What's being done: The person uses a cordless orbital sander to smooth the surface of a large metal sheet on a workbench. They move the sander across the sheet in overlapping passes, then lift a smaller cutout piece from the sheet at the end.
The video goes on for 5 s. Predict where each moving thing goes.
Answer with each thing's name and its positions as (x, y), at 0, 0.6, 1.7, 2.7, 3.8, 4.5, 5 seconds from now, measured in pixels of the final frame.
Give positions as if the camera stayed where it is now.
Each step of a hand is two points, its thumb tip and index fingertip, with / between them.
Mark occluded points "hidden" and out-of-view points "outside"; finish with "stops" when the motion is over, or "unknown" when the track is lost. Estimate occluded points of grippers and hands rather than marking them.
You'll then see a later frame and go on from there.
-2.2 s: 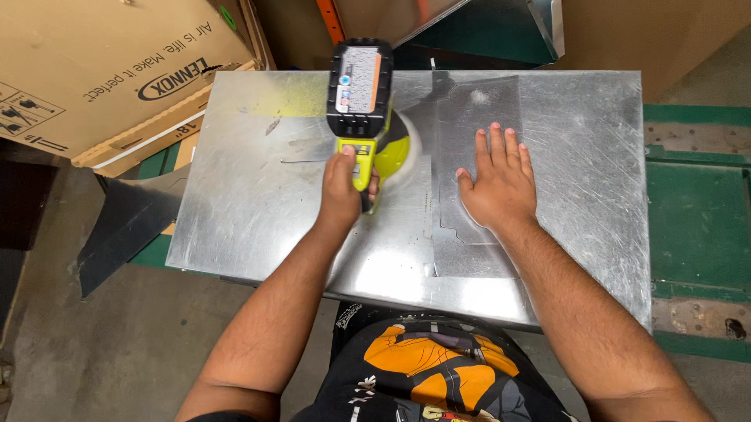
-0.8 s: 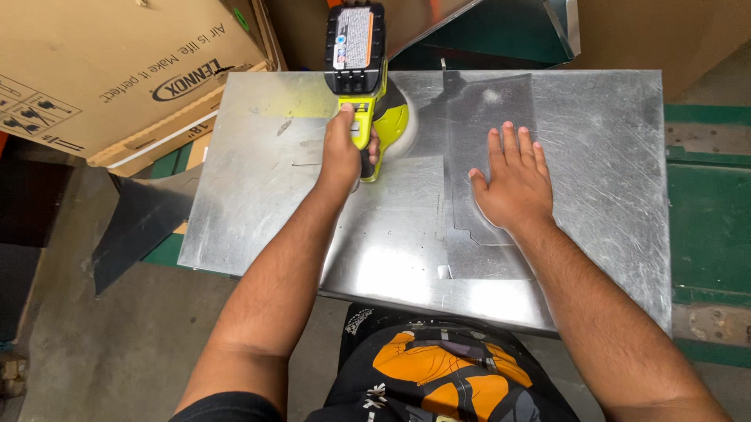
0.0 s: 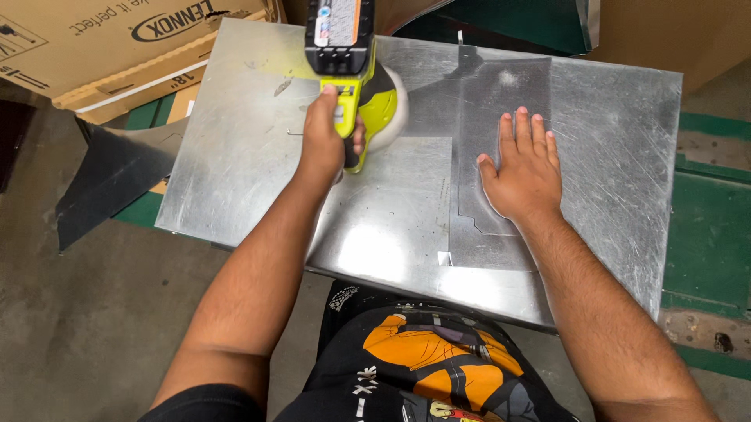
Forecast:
green and black cordless orbital sander: (350, 80) (393, 118) (400, 108) (392, 97) (350, 101) (347, 89) (304, 89)
left hand: (332, 86)/(362, 119) (376, 131)/(399, 158) (386, 116)/(407, 152) (379, 108)/(401, 142) (337, 114)/(363, 148) (336, 105)/(364, 138) (292, 103)/(324, 132)

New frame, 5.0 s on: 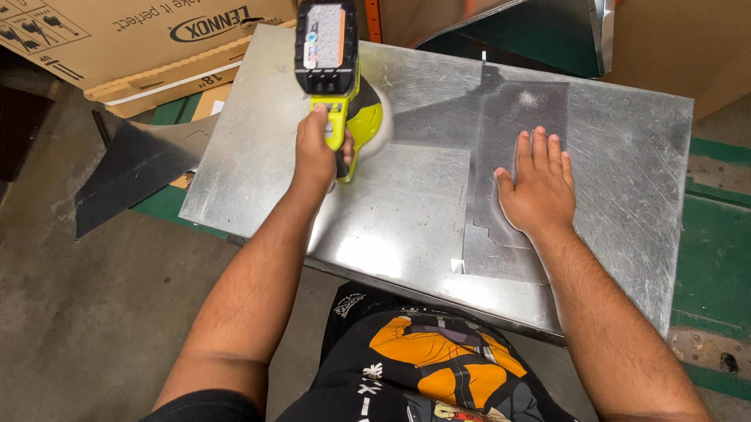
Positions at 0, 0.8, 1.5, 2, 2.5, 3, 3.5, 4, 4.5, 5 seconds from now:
green and black cordless orbital sander: (337, 94) (341, 108) (353, 113) (353, 88) (344, 115) (355, 92) (329, 113) (358, 111) (312, 123) (351, 104)
left hand: (325, 106)/(352, 135) (333, 122)/(359, 152) (340, 122)/(365, 151) (339, 96)/(365, 128) (331, 129)/(359, 159) (345, 99)/(372, 130) (318, 125)/(348, 154) (343, 121)/(369, 152) (300, 136)/(332, 163) (335, 116)/(363, 147)

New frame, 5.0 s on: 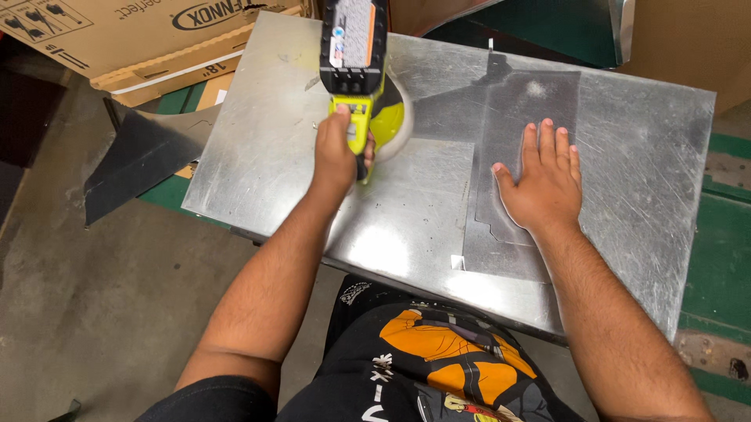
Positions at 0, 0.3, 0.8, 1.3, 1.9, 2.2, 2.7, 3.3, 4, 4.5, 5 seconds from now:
green and black cordless orbital sander: (359, 94) (352, 111) (333, 72) (347, 115) (312, 90) (342, 82) (321, 113) (328, 69) (311, 93) (369, 104) (323, 86)
left hand: (342, 106)/(371, 139) (340, 128)/(367, 160) (315, 77)/(342, 99) (336, 131)/(362, 155) (302, 104)/(331, 126) (330, 98)/(356, 122) (312, 129)/(343, 154) (314, 77)/(344, 102) (299, 106)/(333, 132) (356, 122)/(383, 148) (309, 98)/(342, 123)

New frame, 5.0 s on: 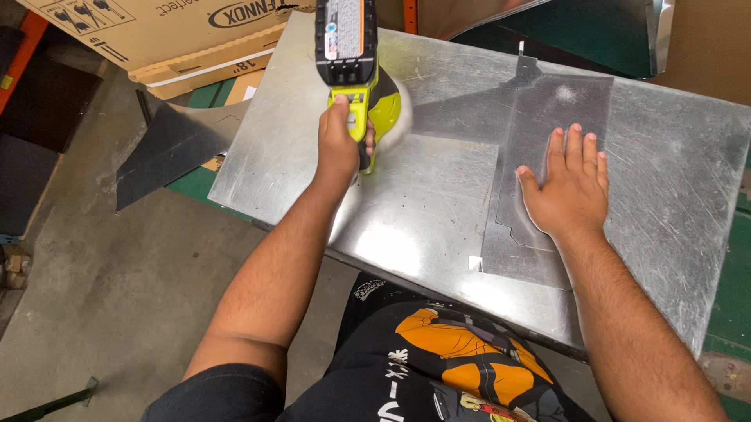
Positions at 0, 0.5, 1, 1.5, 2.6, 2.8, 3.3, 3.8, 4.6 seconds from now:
green and black cordless orbital sander: (356, 86) (398, 110) (379, 84) (417, 98) (446, 96) (432, 111) (415, 62) (477, 69) (426, 60)
left hand: (341, 97)/(370, 122) (384, 120)/(408, 154) (367, 90)/(394, 122) (403, 107)/(423, 143) (427, 105)/(444, 144) (415, 122)/(430, 158) (400, 66)/(423, 102) (461, 75)/(477, 115) (413, 61)/(433, 100)

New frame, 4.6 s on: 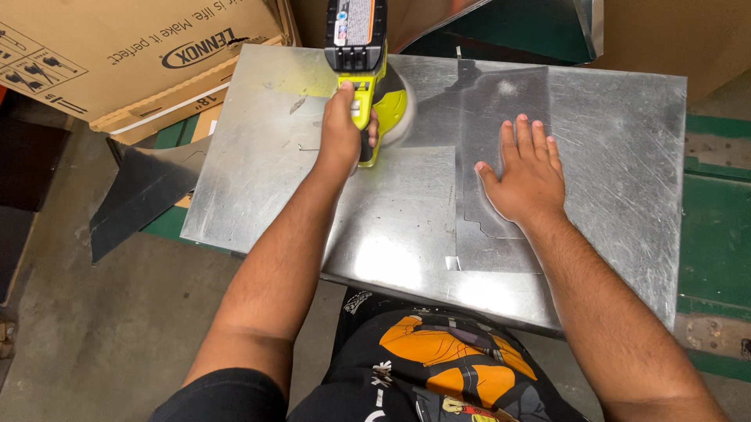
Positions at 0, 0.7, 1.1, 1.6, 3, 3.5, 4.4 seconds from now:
green and black cordless orbital sander: (363, 77) (432, 83) (393, 104) (438, 52) (443, 56) (448, 65) (437, 59)
left hand: (350, 80)/(378, 114) (416, 93)/(436, 129) (379, 112)/(403, 147) (428, 55)/(449, 91) (429, 63)/(448, 101) (436, 75)/(453, 112) (422, 67)/(442, 105)

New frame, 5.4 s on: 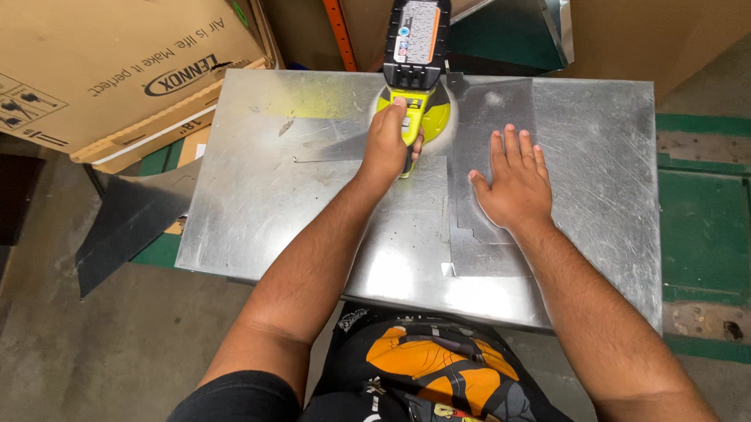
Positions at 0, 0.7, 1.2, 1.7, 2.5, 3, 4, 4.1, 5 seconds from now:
green and black cordless orbital sander: (413, 87) (380, 88) (410, 112) (366, 89) (342, 107) (358, 89) (346, 101) (352, 114) (326, 104)
left hand: (400, 97)/(421, 131) (370, 97)/(389, 131) (396, 122)/(408, 155) (360, 100)/(378, 132) (333, 118)/(352, 146) (349, 97)/(369, 131) (334, 109)/(354, 143) (340, 125)/(360, 157) (317, 114)/(339, 145)

